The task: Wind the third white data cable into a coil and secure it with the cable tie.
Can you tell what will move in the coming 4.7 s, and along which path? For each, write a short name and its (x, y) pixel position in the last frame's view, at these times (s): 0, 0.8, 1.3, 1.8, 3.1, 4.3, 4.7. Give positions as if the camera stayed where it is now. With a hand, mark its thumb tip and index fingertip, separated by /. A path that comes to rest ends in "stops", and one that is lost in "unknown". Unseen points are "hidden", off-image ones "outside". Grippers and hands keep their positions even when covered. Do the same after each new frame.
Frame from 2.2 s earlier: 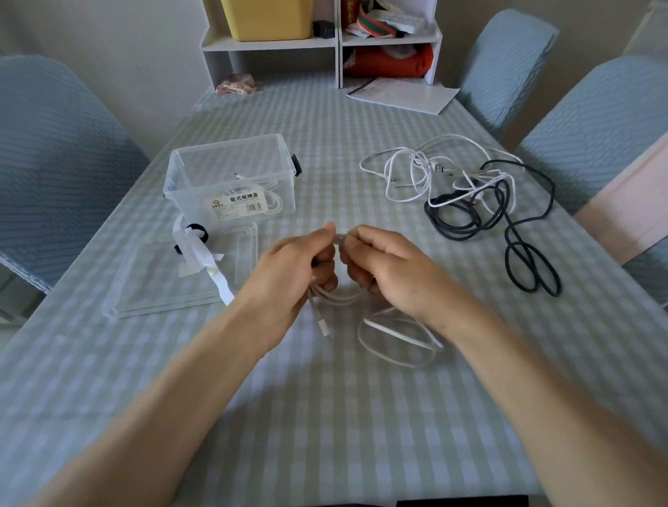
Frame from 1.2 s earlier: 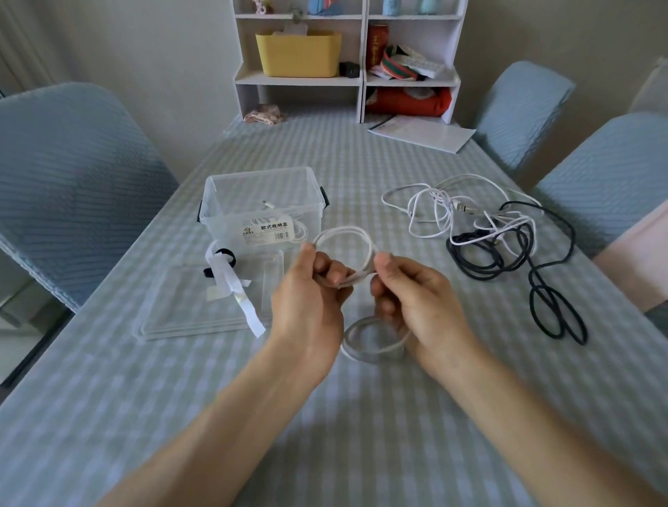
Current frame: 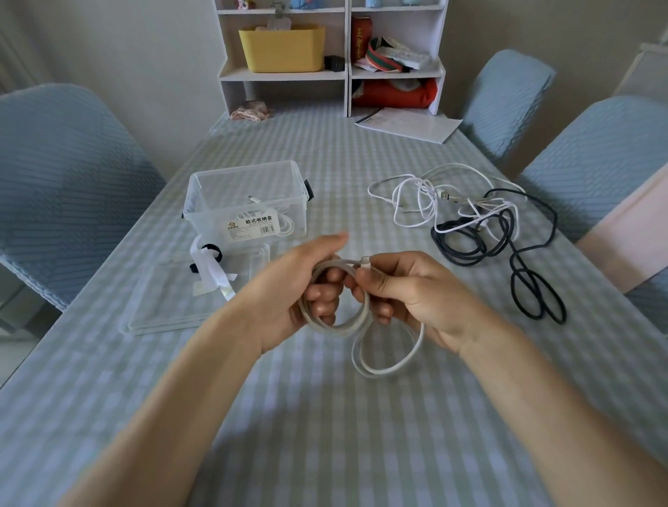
white data cable: (353, 308) (343, 322) (336, 317) (326, 327) (342, 312) (340, 298) (346, 321)
left hand: (350, 237)/(333, 279) (353, 240)/(353, 289) (343, 249)/(333, 283) (346, 256)/(326, 285) (342, 246)/(338, 290) (328, 236)/(306, 271) (340, 247)/(324, 281)
right hand: (355, 276)/(345, 288) (343, 270)/(336, 294) (330, 290)/(331, 276) (333, 285)/(369, 312) (354, 271)/(358, 298) (348, 257)/(350, 286) (346, 262)/(351, 294)

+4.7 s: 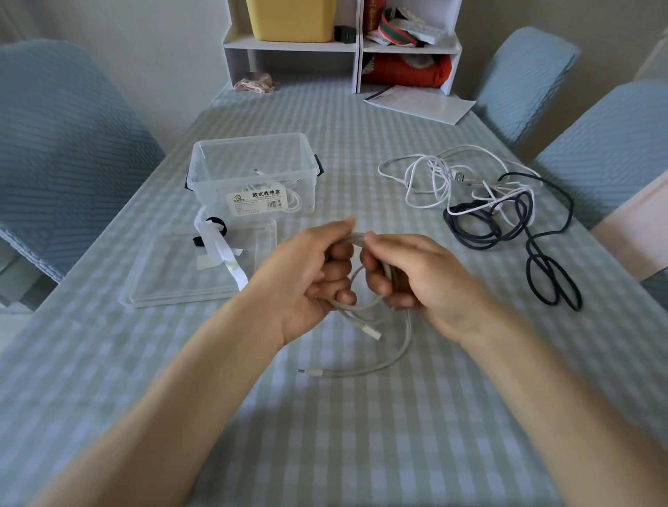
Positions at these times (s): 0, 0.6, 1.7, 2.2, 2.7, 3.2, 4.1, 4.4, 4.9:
white data cable: (360, 298) (361, 278) (342, 262) (349, 267) (352, 270) (358, 289) (355, 276) (352, 279) (354, 290)
left hand: (356, 221)/(340, 255) (343, 209)/(318, 242) (308, 201)/(299, 235) (319, 209)/(325, 241) (336, 207)/(338, 247) (345, 261)/(317, 250) (339, 251)/(358, 240) (356, 234)/(356, 247) (359, 221)/(356, 261)
right hand: (363, 237)/(367, 270) (361, 235)/(354, 265) (359, 234)/(342, 255) (367, 225)/(347, 266) (376, 216)/(366, 255) (368, 233)/(363, 274) (361, 251)/(348, 269) (354, 258)/(352, 268) (355, 266)/(356, 280)

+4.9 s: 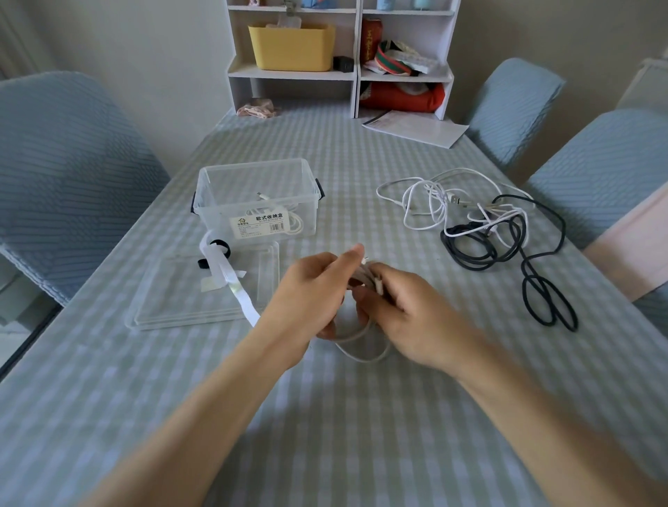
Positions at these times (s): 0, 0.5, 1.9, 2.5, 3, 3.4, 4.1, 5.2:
white data cable: (355, 314) (355, 319) (367, 308) (351, 297) (349, 284) (347, 290) (355, 284) (355, 308)
left hand: (359, 247)/(356, 286) (358, 255)/(350, 291) (347, 261)/(306, 268) (323, 248)/(288, 254) (331, 247)/(297, 264) (326, 257)/(297, 266) (328, 241)/(292, 256) (351, 251)/(329, 261)
right hand: (355, 290)/(357, 304) (355, 289)/(360, 303) (398, 244)/(408, 267) (393, 271)/(383, 262) (368, 258)/(372, 278) (361, 273)/(348, 245) (383, 252)/(374, 267) (354, 276)/(342, 256)

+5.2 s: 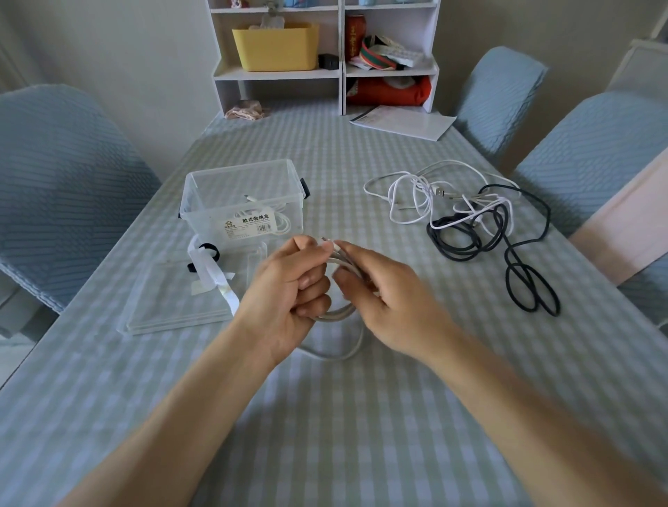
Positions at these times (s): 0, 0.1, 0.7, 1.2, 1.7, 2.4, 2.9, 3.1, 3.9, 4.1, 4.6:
white data cable: (339, 303) (341, 308) (348, 323) (338, 299) (339, 303) (350, 286) (340, 288) (346, 307) (348, 308) (350, 316) (345, 310)
left hand: (333, 248)/(310, 259) (345, 258)/(320, 261) (371, 256)/(354, 262) (326, 237)/(309, 256) (331, 237)/(341, 267) (331, 238)/(322, 268) (327, 230)/(312, 265) (347, 237)/(338, 283) (332, 253)/(321, 281) (346, 247)/(342, 283) (346, 239)/(336, 275)
right hand: (337, 272)/(325, 253) (348, 271)/(346, 287) (357, 284)/(391, 307) (341, 269)/(340, 290) (349, 254)/(353, 282) (359, 241)/(356, 271) (351, 246)/(350, 278) (354, 257)/(358, 288) (350, 246)/(350, 288) (348, 247)/(354, 290) (348, 246)/(348, 287)

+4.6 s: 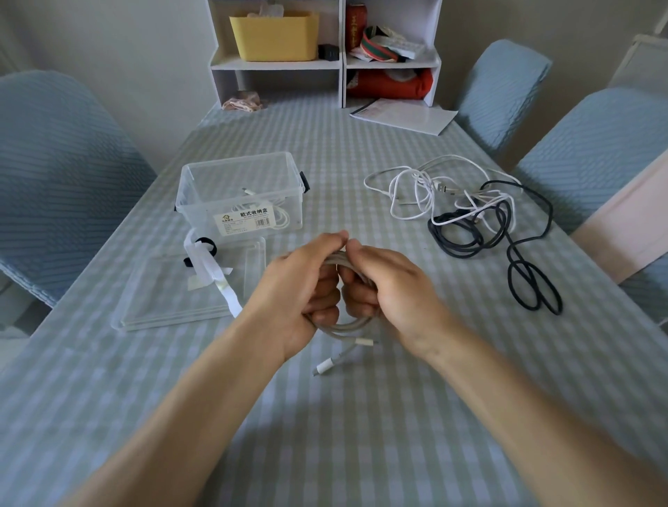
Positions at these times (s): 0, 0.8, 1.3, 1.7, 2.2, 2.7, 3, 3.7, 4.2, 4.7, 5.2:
white data cable: (344, 308) (285, 250) (303, 254) (324, 265) (333, 257) (344, 304) (346, 304) (342, 284) (348, 290) (355, 282) (348, 284)
left hand: (346, 235)/(335, 272) (241, 222)/(231, 250) (266, 223)/(257, 259) (281, 228)/(294, 262) (296, 222)/(290, 272) (353, 246)/(341, 275) (339, 257)/(335, 277) (328, 240)/(327, 255) (334, 243)/(344, 262) (344, 250)/(347, 259) (351, 282)/(357, 259)
right hand: (348, 242)/(347, 285) (329, 289)/(304, 286) (321, 266)/(307, 270) (346, 250)/(333, 270) (334, 271)/(339, 290) (363, 278)/(345, 279) (357, 271)/(342, 273) (364, 297)/(355, 214) (340, 308)/(348, 264) (353, 287)/(369, 265) (366, 286)/(380, 280)

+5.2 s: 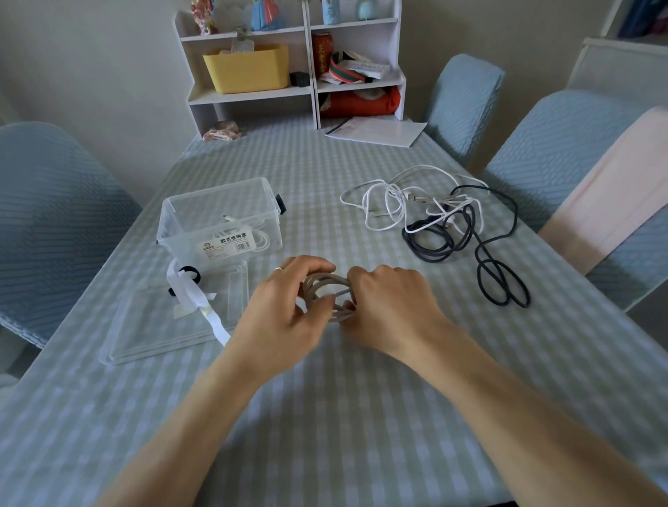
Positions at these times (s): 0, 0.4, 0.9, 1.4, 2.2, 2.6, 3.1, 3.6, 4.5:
white data cable: (329, 296) (342, 307) (325, 306) (321, 315) (327, 325) (322, 307) (340, 312) (330, 318) (312, 316)
left hand: (329, 294)/(334, 272) (292, 337)/(309, 311) (321, 298)/(321, 290) (301, 288)/(307, 296) (302, 311)/(300, 301) (309, 303)/(300, 296) (306, 299)/(308, 303) (326, 345)/(311, 335) (285, 329)/(276, 321)
right hand: (347, 297)/(359, 289) (341, 306)/(348, 297) (344, 305)/(353, 295) (342, 312)/(339, 296) (313, 320)/(316, 287) (335, 320)/(339, 299) (328, 330)/(338, 313) (356, 342)/(357, 318) (339, 317)/(333, 304)

